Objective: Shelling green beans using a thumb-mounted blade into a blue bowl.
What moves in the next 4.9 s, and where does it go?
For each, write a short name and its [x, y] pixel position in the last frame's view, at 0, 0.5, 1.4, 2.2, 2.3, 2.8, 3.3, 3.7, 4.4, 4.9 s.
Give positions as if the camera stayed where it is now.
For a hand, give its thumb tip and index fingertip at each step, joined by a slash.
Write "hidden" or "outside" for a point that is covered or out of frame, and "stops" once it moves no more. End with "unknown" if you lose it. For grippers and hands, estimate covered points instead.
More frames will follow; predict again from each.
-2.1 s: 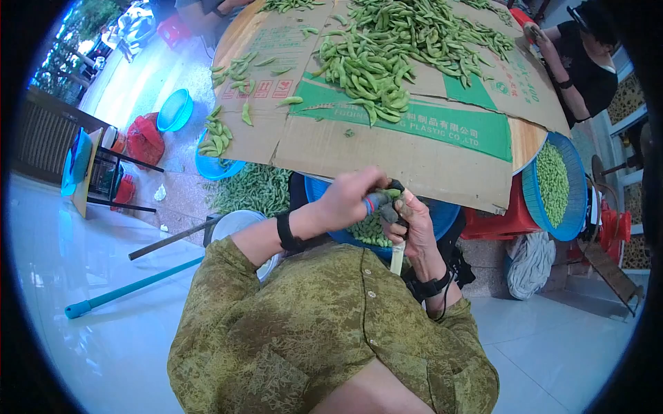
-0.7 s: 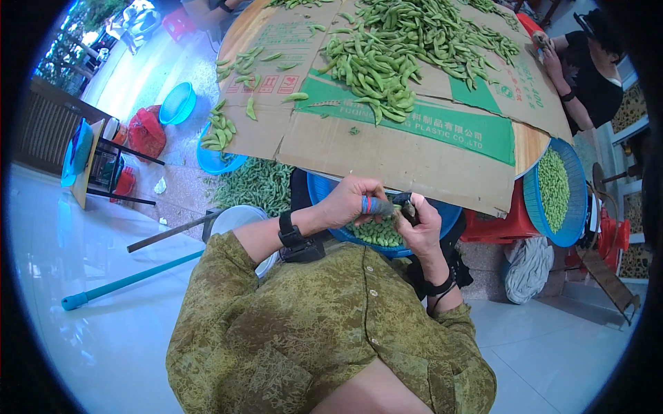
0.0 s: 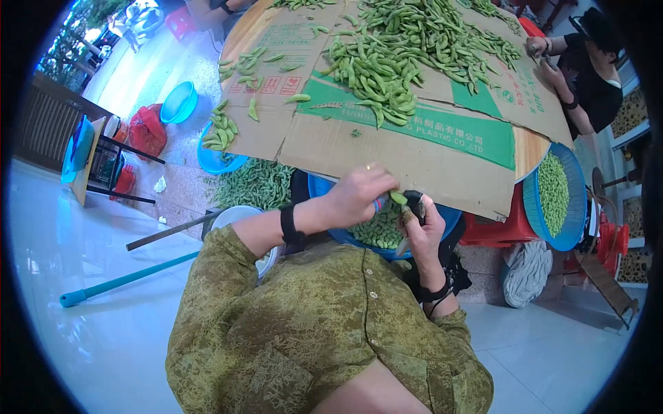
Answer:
small knife with white handle: [404, 240] [403, 243] [399, 246] [391, 252] [391, 252] [400, 245] hidden hidden [392, 258] [391, 252]
green bean pod: hidden hidden [378, 119] [399, 187] [398, 188] [396, 201] [393, 200] [383, 175] [277, 120] [277, 120]
green bean pod: hidden hidden hidden hidden hidden hidden hidden hidden [379, 119] [397, 184]
left hand: [379, 195]/[394, 188] [275, 103]/[283, 88] [365, 123]/[369, 116] [382, 195]/[386, 193] [383, 194]/[388, 194] [383, 194]/[387, 197] [383, 190]/[388, 194] [366, 177]/[371, 173] [377, 129]/[371, 120] [385, 189]/[391, 186]
right hand: [404, 210]/[405, 198] [398, 217]/[398, 208] [405, 205]/[402, 183] [399, 201]/[389, 185] [396, 202]/[389, 183] [394, 214]/[388, 191] [390, 211]/[392, 194] [396, 207]/[403, 201] [407, 209]/[390, 206] [406, 199]/[394, 182]

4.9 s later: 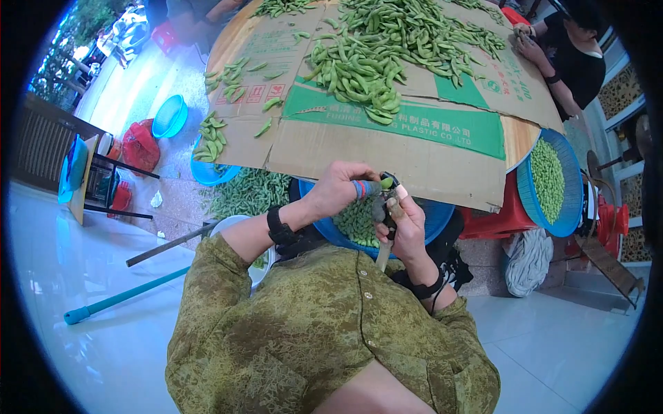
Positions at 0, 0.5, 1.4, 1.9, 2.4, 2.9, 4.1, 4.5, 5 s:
green bean pod: [385, 183] [385, 190] [382, 190] [384, 192] [373, 202] [373, 212] [354, 167] [272, 121] [272, 121]
green bean pod: hidden hidden hidden hidden hidden hidden hidden [382, 120] [385, 146]
left hand: [374, 189]/[380, 186] [372, 193]/[375, 190] [361, 194]/[377, 183] [371, 197]/[375, 190] [347, 212]/[367, 192] [354, 216]/[373, 196] [334, 175]/[343, 162] [365, 133]/[373, 125] [379, 154]/[379, 143]
right hand: [395, 197]/[383, 181] [387, 202]/[380, 182] [393, 197]/[378, 180] [386, 202]/[387, 190] [396, 209]/[402, 194] [379, 218]/[382, 209] [385, 208]/[393, 191] [396, 202]/[380, 202] [407, 193]/[395, 183]

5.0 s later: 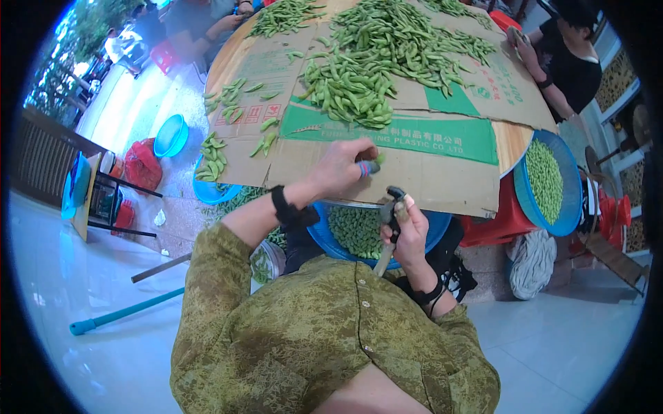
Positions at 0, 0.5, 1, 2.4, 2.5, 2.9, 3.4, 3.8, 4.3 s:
small knife with white handle: [385, 257] [383, 259] [391, 263] [400, 269] [401, 272] [394, 271] [395, 261] hidden hidden
green bean pod: [378, 159] [385, 196] [386, 206] [385, 201] [384, 206] [383, 203] [382, 208] [378, 221] [375, 219]
left hand: [372, 168]/[372, 157] [375, 203]/[378, 197] [373, 212]/[376, 208] [373, 208]/[377, 196] [369, 213]/[376, 201] [375, 211]/[379, 199] [373, 219]/[376, 215] [364, 231]/[372, 232] [364, 224]/[367, 224]
right hand: [401, 204]/[389, 195] [391, 208]/[380, 189] [392, 216]/[379, 199] [401, 203]/[385, 188] [398, 208]/[381, 195] [394, 208]/[379, 194] [384, 215]/[384, 203] [384, 220]/[390, 209] [378, 230]/[383, 221]

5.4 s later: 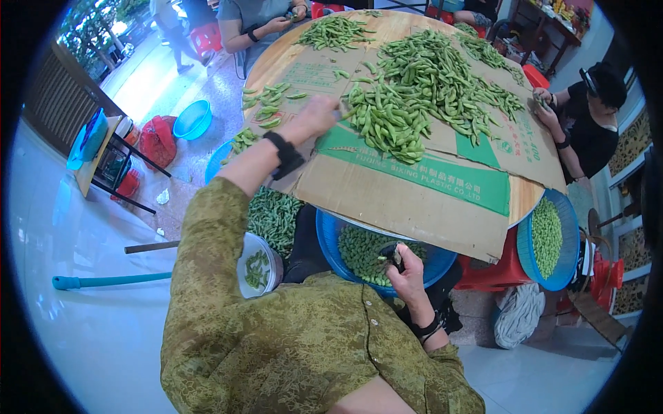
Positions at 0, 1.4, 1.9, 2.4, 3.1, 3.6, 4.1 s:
left hand: [333, 115]/[336, 111] [388, 233]/[392, 227] [389, 240]/[395, 233] [384, 239]/[394, 228] [394, 240]/[393, 238] [387, 251]/[396, 238] [386, 245]/[387, 239]
right hand: [388, 264]/[386, 255] [399, 248]/[396, 233] [409, 246]/[398, 231] [408, 239]/[400, 242] [407, 238]/[405, 235] [403, 244]/[403, 242] [400, 250]/[393, 235]

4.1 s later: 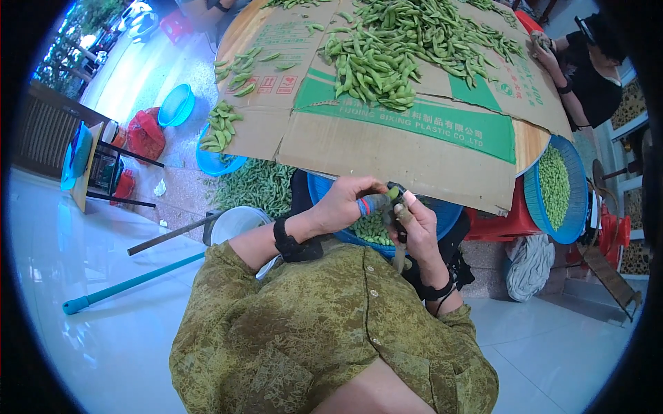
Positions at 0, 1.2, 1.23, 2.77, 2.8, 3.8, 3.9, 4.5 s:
green bean pod: [393, 194] [387, 207] [387, 207] [279, 89] stops
green bean pod: hidden hidden hidden [382, 123] [389, 134] [401, 189] [399, 191] [397, 197]
left hand: [385, 202]/[385, 195] [384, 198]/[384, 203] [384, 197]/[383, 203] [371, 125]/[375, 120] [381, 141]/[385, 134] [389, 186]/[394, 182] [387, 185]/[393, 185] [371, 200]/[382, 193]
right hand: [400, 206]/[391, 190] [391, 216]/[390, 196] [392, 216]/[391, 196] [407, 202]/[395, 189] [411, 199]/[399, 182] [402, 201]/[398, 179] [403, 202]/[398, 182] [410, 206]/[394, 187]

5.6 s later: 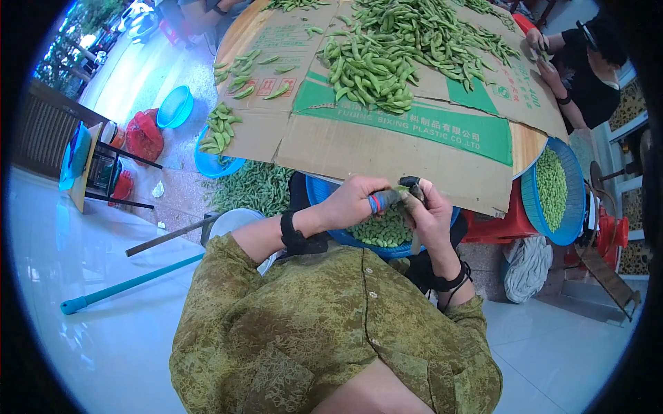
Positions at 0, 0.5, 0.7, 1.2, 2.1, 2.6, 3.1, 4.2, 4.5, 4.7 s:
small knife with white handle: [415, 240] hidden hidden hidden [406, 254] [396, 248] [392, 249] hidden hidden hidden
green bean pod: [401, 194] [394, 200] [391, 197] [388, 206] [320, 146] [286, 117] stops
green bean pod: hidden hidden hidden hidden hidden hidden [390, 185] [393, 199] [390, 202] [356, 167]
left hand: [392, 195]/[389, 207] [384, 207]/[391, 211] [381, 204]/[391, 205] [370, 217]/[379, 207] [330, 100]/[332, 93] [330, 112]/[337, 103] [378, 187]/[381, 178] [383, 192]/[386, 185] [378, 198]/[382, 194] [347, 170]/[350, 162]
right hand: [406, 198]/[402, 185] [402, 206]/[409, 189] [415, 205]/[422, 191] [385, 212]/[396, 204] [398, 209]/[395, 189] [393, 200]/[387, 183] [396, 198]/[387, 179] [396, 203]/[400, 187] [394, 207]/[397, 192] [398, 208]/[399, 200]

